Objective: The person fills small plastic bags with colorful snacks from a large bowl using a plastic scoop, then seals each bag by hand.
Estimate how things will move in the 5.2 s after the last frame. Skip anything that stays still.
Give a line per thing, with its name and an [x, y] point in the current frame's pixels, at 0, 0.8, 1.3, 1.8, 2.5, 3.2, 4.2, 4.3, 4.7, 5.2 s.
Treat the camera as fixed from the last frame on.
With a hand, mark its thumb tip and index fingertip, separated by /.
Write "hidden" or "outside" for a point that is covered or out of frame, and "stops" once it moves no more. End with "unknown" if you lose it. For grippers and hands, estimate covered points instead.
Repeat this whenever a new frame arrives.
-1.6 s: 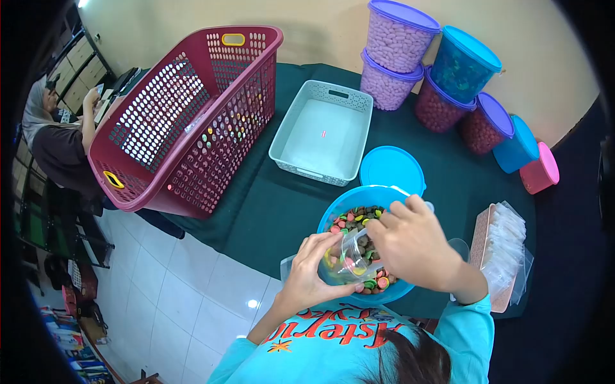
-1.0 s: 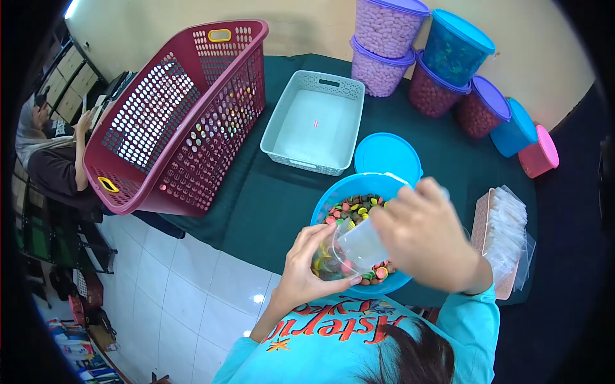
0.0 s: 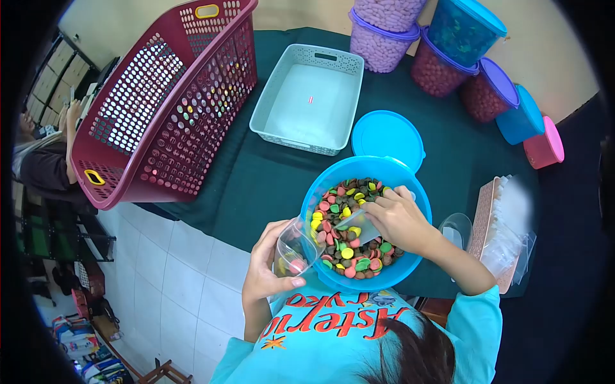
large translucent plastic scoop: [365, 222] [380, 179] [384, 191] [375, 207] [363, 229] [350, 233] [382, 216] [386, 211] [396, 204] [401, 224]
clear zip bag of colorful snacks: [293, 252] [291, 253] [290, 253] [288, 253] [285, 253] [291, 262] [341, 254] [333, 258] [330, 261] [321, 229]
right hand: [371, 218]/[368, 211] [394, 185]/[387, 170] [396, 189]/[397, 186] [385, 199]/[382, 194] [365, 221]/[362, 217] [353, 229]/[350, 226] [402, 217]/[404, 210] [407, 211]/[407, 204] [406, 192]/[402, 189] [413, 216]/[409, 202]

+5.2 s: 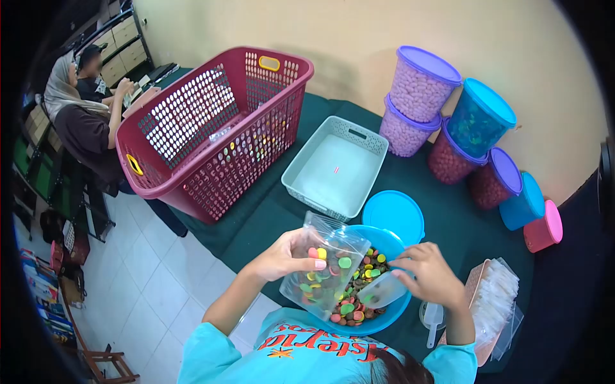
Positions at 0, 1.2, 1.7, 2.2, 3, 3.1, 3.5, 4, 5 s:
large translucent plastic scoop: [388, 286] [368, 265] stops
clear zip bag of colorful snacks: [324, 268] [401, 311] [406, 306] [386, 327] [372, 362] [357, 363] [264, 368] [193, 354] [163, 277]
left hand: [323, 266]/[326, 246] [297, 280]/[291, 255] [326, 305]/[313, 284] [377, 340]/[368, 308] [353, 360]/[358, 349] [339, 364]/[345, 356] [240, 363]/[247, 361] [182, 344]/[184, 341] [155, 276]/[152, 270]
right hand: [397, 276]/[396, 265] [424, 327]/[423, 315] [433, 316]/[430, 303] [407, 342]/[404, 325] [397, 347]/[382, 347] [381, 351]/[367, 353] [268, 362]/[264, 358] [186, 345]/[188, 342] [175, 271]/[177, 268]

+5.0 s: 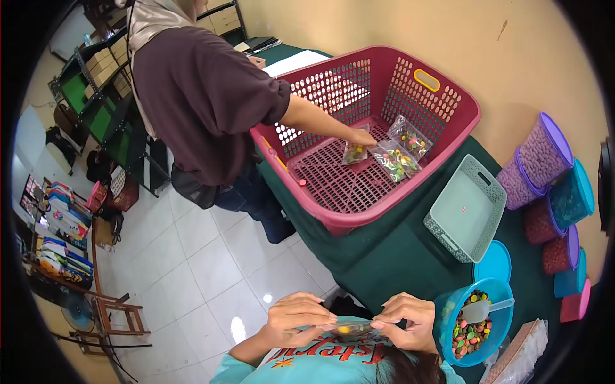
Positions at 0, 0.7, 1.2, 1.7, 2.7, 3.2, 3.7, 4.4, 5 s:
clear zip bag of colorful snacks: [350, 329] [351, 165] [367, 160] hidden hidden hidden hidden hidden hidden
clear plastic zip bag: hidden hidden hidden hidden hidden hidden [506, 380] [509, 381] outside
left hand: [330, 324]/[332, 320] [178, 176]/[198, 171] [239, 195]/[260, 211] outside outside outside outside outside outside
right hand: [373, 324]/[381, 322] [413, 204]/[409, 208] [353, 270]/[353, 270] [348, 364]/[357, 354] outside outside outside/[511, 381] outside/[519, 379] outside

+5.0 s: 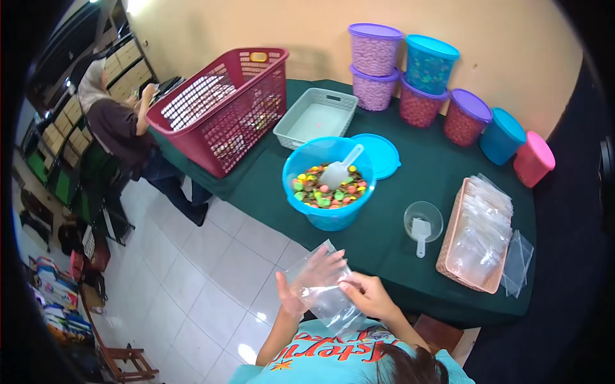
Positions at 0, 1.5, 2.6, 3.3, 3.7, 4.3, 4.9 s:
clear plastic zip bag: [325, 288] [249, 163] [268, 170] [299, 187] [297, 189] [267, 168] [270, 155]
left hand: [273, 271]/[327, 246] [246, 193]/[248, 158] [253, 158]/[254, 156] [309, 213]/[320, 169] [305, 211]/[302, 168] [268, 187]/[271, 153] [264, 171]/[279, 143]
right hand: [342, 286]/[338, 284] [245, 173]/[259, 175] [290, 177]/[292, 176] [324, 191]/[321, 182] [312, 182]/[312, 176] [342, 166]/[333, 156] [345, 162]/[340, 154]

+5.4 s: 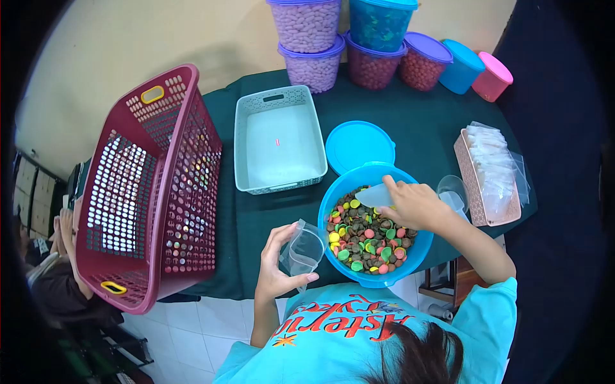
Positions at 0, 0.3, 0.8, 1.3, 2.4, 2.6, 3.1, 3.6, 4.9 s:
large translucent plastic scoop: [379, 196] [357, 196] [346, 207] [360, 205] [368, 207] [370, 225] [424, 205] [416, 223] hidden
clear plastic zip bag: [302, 252] [305, 267] [321, 290] [332, 289] [325, 266] [327, 266] [330, 275] [341, 283] [337, 276]
left hand: [318, 277]/[296, 226] [325, 292]/[293, 244] [347, 305]/[305, 271] [357, 301]/[316, 269] [334, 293]/[325, 242] [335, 293]/[326, 242] [344, 299]/[326, 249] [358, 305]/[331, 257] [340, 302]/[334, 253]
right hand: [382, 211]/[391, 186] [364, 205]/[367, 182] [359, 213]/[355, 194] [369, 214]/[370, 196] [371, 214]/[380, 200] [376, 231]/[382, 210] [410, 219]/[406, 198] [413, 213]/[412, 209] [386, 250]/[396, 222]

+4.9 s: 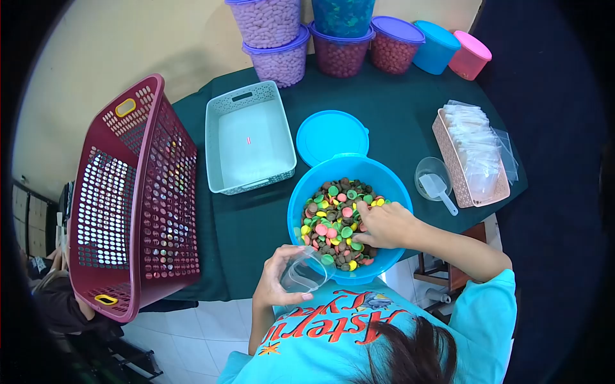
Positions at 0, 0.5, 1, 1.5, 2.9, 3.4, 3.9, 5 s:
large translucent plastic scoop: hidden [366, 226] [349, 216] [357, 219] [332, 208] [336, 226] [354, 205] [357, 183]
clear plastic zip bag: [306, 272] [303, 274] [309, 277] [295, 270] [289, 275] [297, 294] hidden [271, 256]
left hand: [312, 298]/[301, 248] [318, 300]/[294, 249] [331, 300]/[295, 253] [313, 297]/[286, 245] [311, 296]/[275, 250] [325, 309]/[278, 274] unknown
right hand: [359, 241]/[368, 211] [359, 227]/[387, 209] [344, 208]/[372, 206] [366, 229]/[369, 200] [348, 210]/[320, 197] [355, 233]/[321, 219] [383, 216]/[345, 184] [380, 187]/[356, 170]

